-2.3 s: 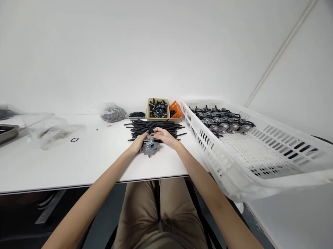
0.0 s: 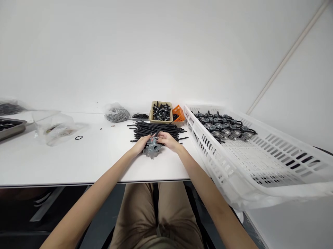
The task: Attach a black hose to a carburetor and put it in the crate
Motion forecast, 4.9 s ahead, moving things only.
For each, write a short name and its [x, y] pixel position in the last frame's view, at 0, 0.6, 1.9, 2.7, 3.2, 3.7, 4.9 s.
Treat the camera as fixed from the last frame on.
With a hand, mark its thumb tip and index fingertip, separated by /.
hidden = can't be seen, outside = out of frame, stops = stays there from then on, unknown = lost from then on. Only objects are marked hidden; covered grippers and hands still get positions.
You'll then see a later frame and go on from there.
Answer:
right hand: [156, 139]/[154, 136] [156, 140]/[154, 137] [155, 140]/[154, 137] [156, 139]/[153, 138] [155, 138]/[151, 137] [157, 133]/[158, 130] [155, 139]/[154, 134]

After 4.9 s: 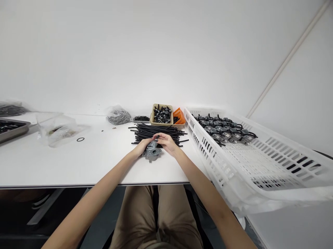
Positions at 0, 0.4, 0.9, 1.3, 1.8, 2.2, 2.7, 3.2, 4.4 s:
grey metal carburetor: [152, 152] [152, 152] [152, 152] [152, 152] [152, 151] [153, 147] [146, 139] [144, 139] hidden
black rubber hose: hidden hidden hidden hidden hidden hidden hidden [163, 144] [187, 129]
left hand: [154, 138]/[155, 143] [154, 137]/[156, 143] [154, 138]/[156, 143] [153, 139]/[153, 144] [153, 138]/[154, 142] [151, 136]/[154, 138] [142, 130]/[147, 131] [138, 129]/[144, 130] unknown
right hand: [156, 141]/[155, 136] [156, 141]/[156, 136] [160, 140]/[156, 135] [156, 143]/[153, 139] [153, 141]/[153, 139] [155, 137]/[156, 134] [157, 143]/[157, 140] [156, 146]/[155, 143] [194, 123]/[194, 117]

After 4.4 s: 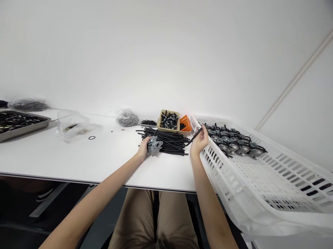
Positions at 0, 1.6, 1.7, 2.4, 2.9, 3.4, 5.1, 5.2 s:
black rubber hose: [194, 136] [177, 140] [177, 140] [180, 153] [179, 148] [177, 158] [145, 142] [149, 143]
right hand: [202, 131]/[202, 125] [158, 148]/[159, 147] [158, 148]/[159, 148] [155, 149]/[159, 150] [154, 149]/[158, 150] [152, 149]/[157, 150] [161, 143]/[164, 132] [162, 141]/[165, 133]

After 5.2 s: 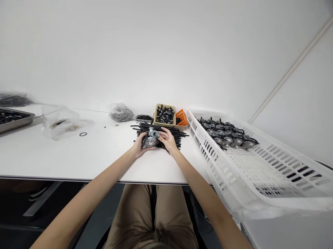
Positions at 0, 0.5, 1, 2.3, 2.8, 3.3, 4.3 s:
grey metal carburetor: [151, 139] [145, 136] [147, 136] [150, 138] [157, 133] [183, 137] [228, 145]
black rubber hose: [144, 138] [149, 140] [149, 140] [147, 136] [154, 133] hidden hidden
left hand: [148, 133]/[151, 132] [145, 133]/[142, 129] [146, 132]/[144, 130] [149, 133]/[148, 130] [150, 135]/[149, 126] [159, 149]/[162, 150] [158, 148]/[162, 148]
right hand: [158, 136]/[161, 128] [153, 144]/[152, 143] [156, 140]/[156, 139] [150, 143]/[154, 132] [156, 140]/[164, 127] unknown

